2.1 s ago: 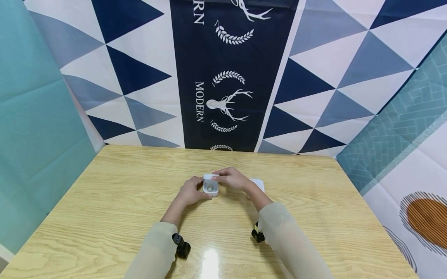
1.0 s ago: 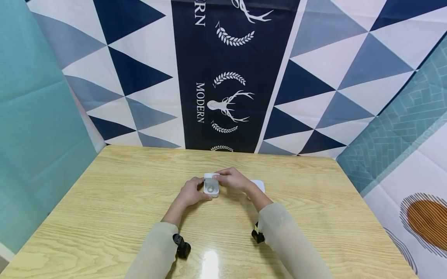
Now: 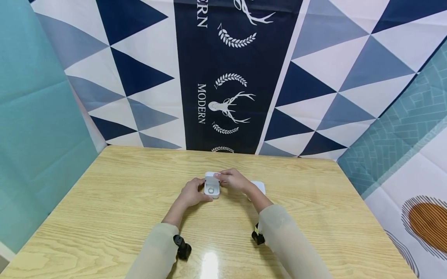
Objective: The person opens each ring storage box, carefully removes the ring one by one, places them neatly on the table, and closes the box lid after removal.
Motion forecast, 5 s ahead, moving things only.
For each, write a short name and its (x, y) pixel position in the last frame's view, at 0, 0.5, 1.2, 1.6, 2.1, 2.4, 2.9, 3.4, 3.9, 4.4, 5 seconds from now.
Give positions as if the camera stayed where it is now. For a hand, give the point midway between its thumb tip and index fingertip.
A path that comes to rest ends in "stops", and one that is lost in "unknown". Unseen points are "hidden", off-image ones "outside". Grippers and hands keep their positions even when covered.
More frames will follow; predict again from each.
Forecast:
right hand: (222, 176) (222, 176) (223, 174) (226, 174) (229, 179) (227, 181) (224, 184) (221, 187) stops

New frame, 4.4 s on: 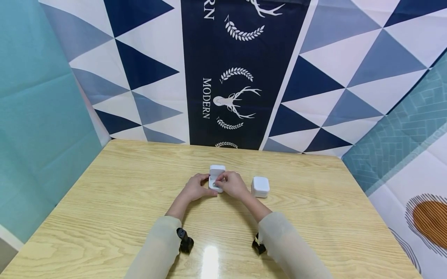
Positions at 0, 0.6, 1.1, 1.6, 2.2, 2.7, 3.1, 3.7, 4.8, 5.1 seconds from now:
small metal ring: (215, 184) (216, 185) (216, 184) (217, 184) (218, 185) (219, 185) (218, 187) (215, 190) (213, 193) (212, 195)
right hand: (223, 183) (222, 183) (223, 183) (224, 182) (226, 183) (226, 184) (225, 186) (223, 187) (220, 192) (219, 193)

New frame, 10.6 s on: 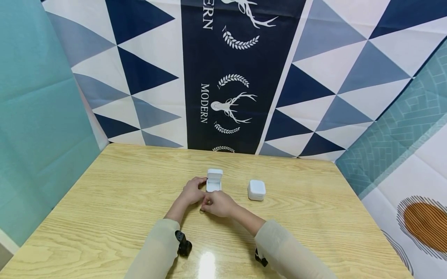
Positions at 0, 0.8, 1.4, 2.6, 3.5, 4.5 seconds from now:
right hand: (209, 210) (210, 210) (210, 210) (215, 201) (225, 189) (230, 174)

